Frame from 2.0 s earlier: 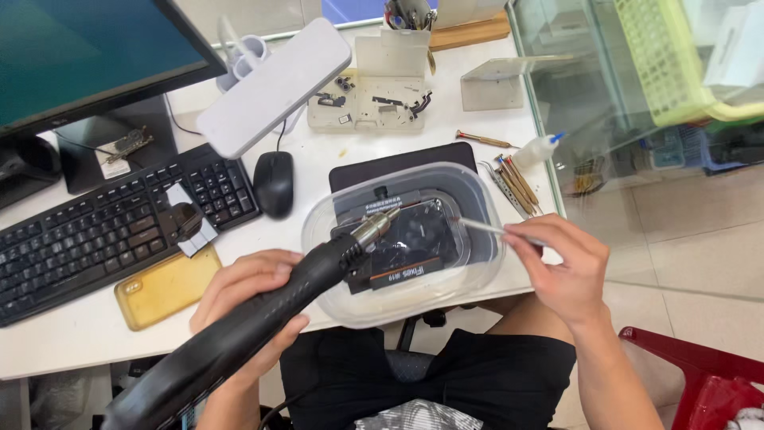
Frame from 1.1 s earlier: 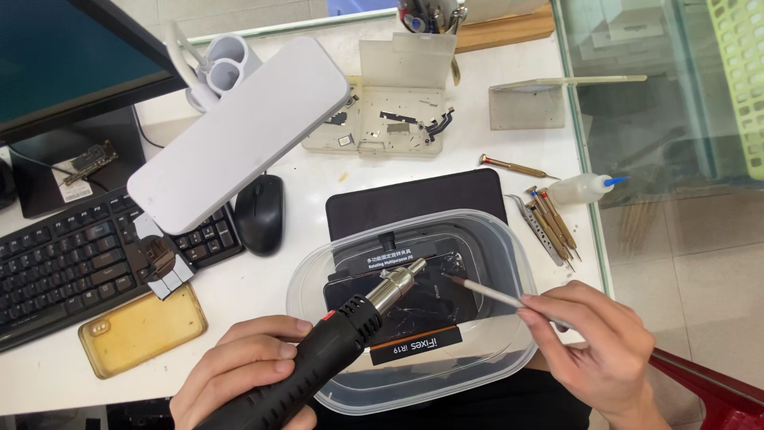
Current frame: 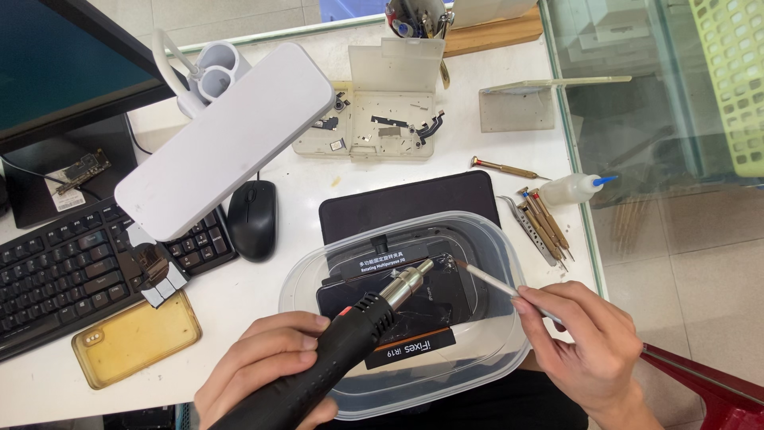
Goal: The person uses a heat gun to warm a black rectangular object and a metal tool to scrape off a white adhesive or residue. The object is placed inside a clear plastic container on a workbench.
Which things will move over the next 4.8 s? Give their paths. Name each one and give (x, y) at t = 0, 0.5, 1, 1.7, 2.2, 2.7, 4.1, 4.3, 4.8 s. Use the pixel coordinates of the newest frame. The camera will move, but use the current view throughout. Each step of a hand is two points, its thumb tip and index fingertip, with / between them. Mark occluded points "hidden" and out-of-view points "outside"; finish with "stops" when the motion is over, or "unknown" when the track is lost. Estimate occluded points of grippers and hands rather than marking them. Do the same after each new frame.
black heat gun: (325, 361) (329, 360) (330, 380) (286, 380) (291, 382) (289, 385) outside outside outside
thin metal scraper tool: (506, 289) (518, 270) (508, 244) (512, 249) (518, 251) (514, 251) hidden hidden hidden
left hand: (347, 390)/(316, 349) (355, 386)/(323, 340) (345, 417)/(317, 371) (325, 393)/(302, 345) (330, 398)/(303, 350) (334, 403)/(306, 354) outside/(302, 398) outside/(292, 415) outside/(285, 417)
right hand: (519, 299)/(528, 289) (530, 282)/(522, 266) (524, 243)/(516, 233) (522, 249)/(517, 238) (532, 254)/(528, 239) (528, 253)/(525, 240) (397, 304)/(395, 294) (381, 297)/(378, 286) (375, 293)/(371, 276)

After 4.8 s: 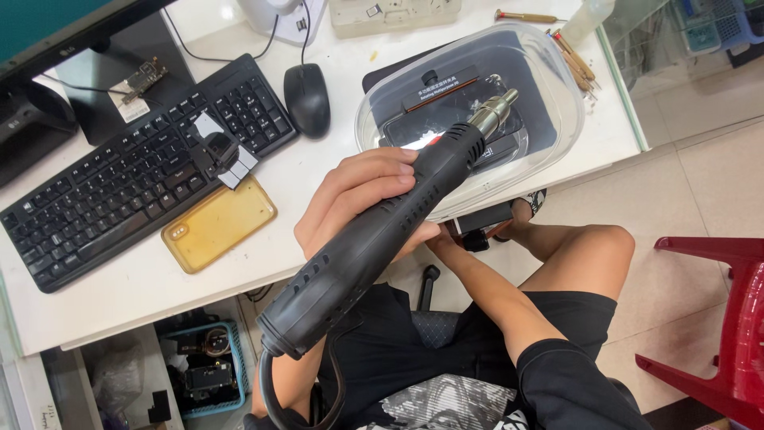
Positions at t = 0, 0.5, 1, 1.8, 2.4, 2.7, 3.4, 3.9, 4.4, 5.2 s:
black heat gun: (380, 233) (383, 237) (374, 237) (360, 179) (385, 175) (388, 184) (370, 192) (377, 187) (377, 185) (372, 184)
thin metal scraper tool: hidden hidden hidden (599, 141) (591, 84) (595, 73) (590, 75) (585, 75) (585, 77) (570, 88)
left hand: (446, 222)/(408, 178) (449, 220)/(419, 178) (444, 225)/(403, 180) (422, 174)/(390, 135) (436, 183)/(402, 146) (440, 194)/(408, 155) (431, 187)/(399, 149) (434, 184)/(405, 145) (436, 183)/(407, 145) (430, 182)/(400, 141)
right hand: (406, 217)/(400, 202) (407, 219)/(399, 198) (423, 226)/(420, 202) (574, 133)/(571, 116) (608, 88)/(597, 73) (620, 79)/(601, 66) (620, 80)/(598, 70) (602, 74)/(591, 61) (603, 78)/(592, 65) (594, 89)/(583, 75)

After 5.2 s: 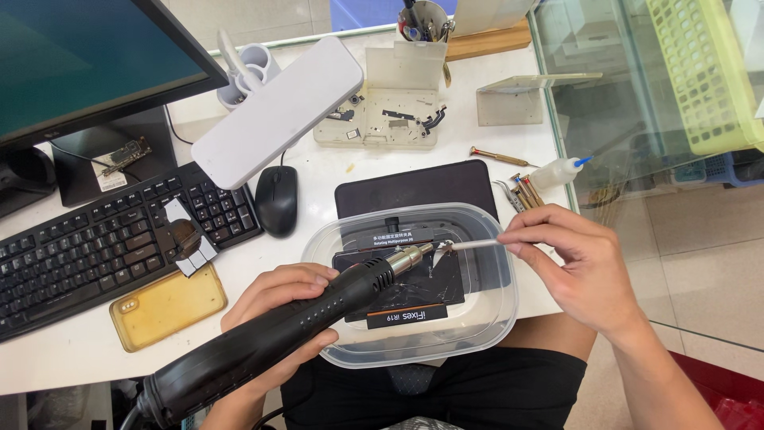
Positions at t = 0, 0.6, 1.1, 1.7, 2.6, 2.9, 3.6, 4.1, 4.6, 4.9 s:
thin metal scraper tool: (494, 242) (496, 250) (496, 263) (495, 290) (499, 240) (493, 228) (496, 262) (498, 266) (490, 270) (490, 273)
left hand: (341, 330)/(320, 287) (339, 339)/(319, 297) (341, 336)/(321, 295) (341, 341)/(317, 300) (343, 344)/(321, 302) (344, 342)/(324, 300) (340, 342)/(318, 301) stops
right hand: (515, 248)/(506, 235) (511, 255)/(506, 241) (509, 274)/(507, 261) (513, 299)/(507, 284) (526, 239)/(512, 226) (511, 220)/(493, 212) (521, 260)/(507, 247) (527, 275)/(518, 262) (513, 285)/(506, 270) (508, 285)/(503, 267)

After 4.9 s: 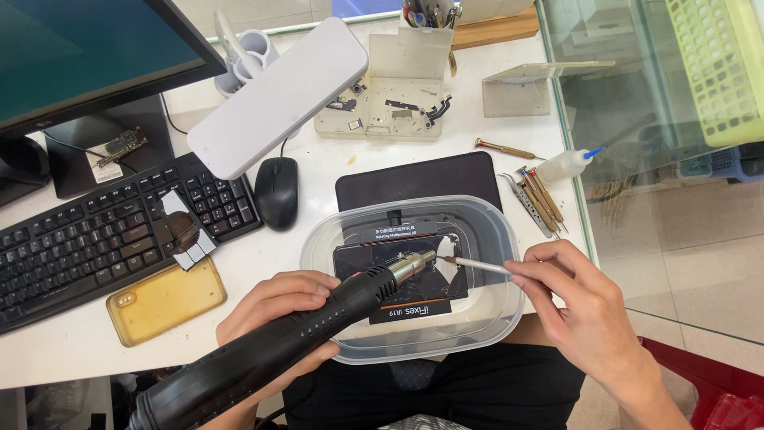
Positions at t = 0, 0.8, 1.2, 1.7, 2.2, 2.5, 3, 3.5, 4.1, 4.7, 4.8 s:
black heat gun: (284, 339) (278, 339) (269, 341) (269, 341) (254, 335) (255, 327) (260, 327) (266, 323) (269, 320) stops
thin metal scraper tool: (498, 269) (497, 270) (501, 265) (503, 269) (527, 254) (525, 262) (519, 260) (510, 265) stops
left hand: (344, 343)/(322, 299) (338, 337)/(317, 296) (333, 340)/(310, 297) (328, 341)/(310, 297) (310, 334)/(291, 292) (308, 332)/(292, 287) (313, 328)/(296, 286) (319, 327)/(302, 284) (323, 323)/(305, 281) stops
right hand: (516, 282)/(511, 264) (517, 281)/(512, 265) (519, 278)/(515, 262) (518, 281)/(528, 265) (549, 268)/(553, 258) (548, 271)/(549, 259) (543, 266)/(542, 255) (536, 276)/(534, 265) stops

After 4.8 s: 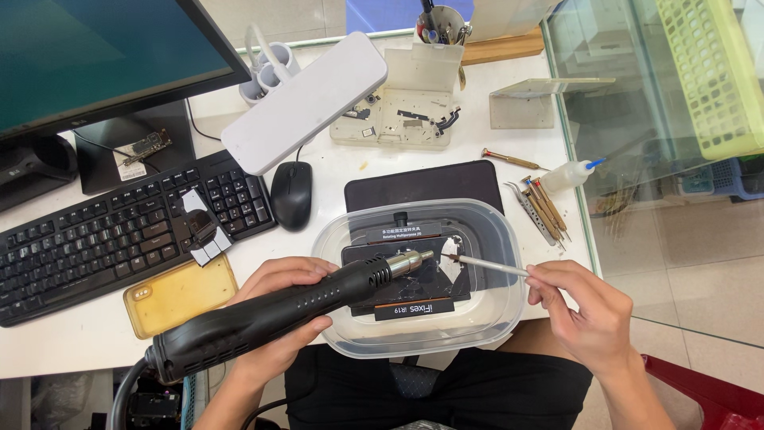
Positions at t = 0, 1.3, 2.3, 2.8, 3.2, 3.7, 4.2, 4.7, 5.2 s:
thin metal scraper tool: (507, 270) (508, 268) (501, 273) (503, 267) (503, 259) (506, 265) (498, 241) (494, 241) (500, 247)
right hand: (535, 278)/(531, 270) (534, 277)/(532, 265) (520, 288)/(519, 276) (529, 278)/(526, 266) (535, 270)/(524, 258) (547, 268)/(528, 255) (519, 236)/(514, 234) (518, 231)/(512, 231) (523, 243)/(517, 240)

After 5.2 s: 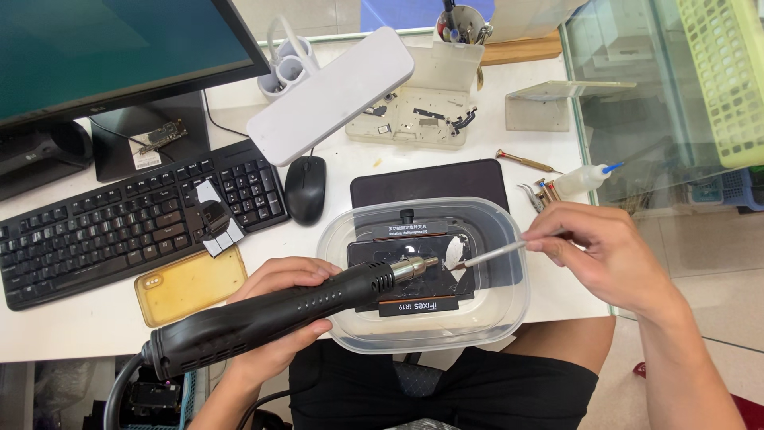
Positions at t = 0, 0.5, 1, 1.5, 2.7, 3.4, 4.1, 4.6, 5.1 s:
thin metal scraper tool: (510, 247) (509, 242) (512, 250) (501, 238) (512, 255) (510, 262) (512, 266) (515, 268) (503, 273)
right hand: (533, 243)/(527, 240) (526, 237)/(523, 235) (533, 248)/(526, 247) (510, 231)/(517, 235) (536, 248)/(526, 251) (532, 249)/(529, 258) (534, 255)/(526, 262) (544, 265)/(537, 265) (527, 279)/(532, 273)

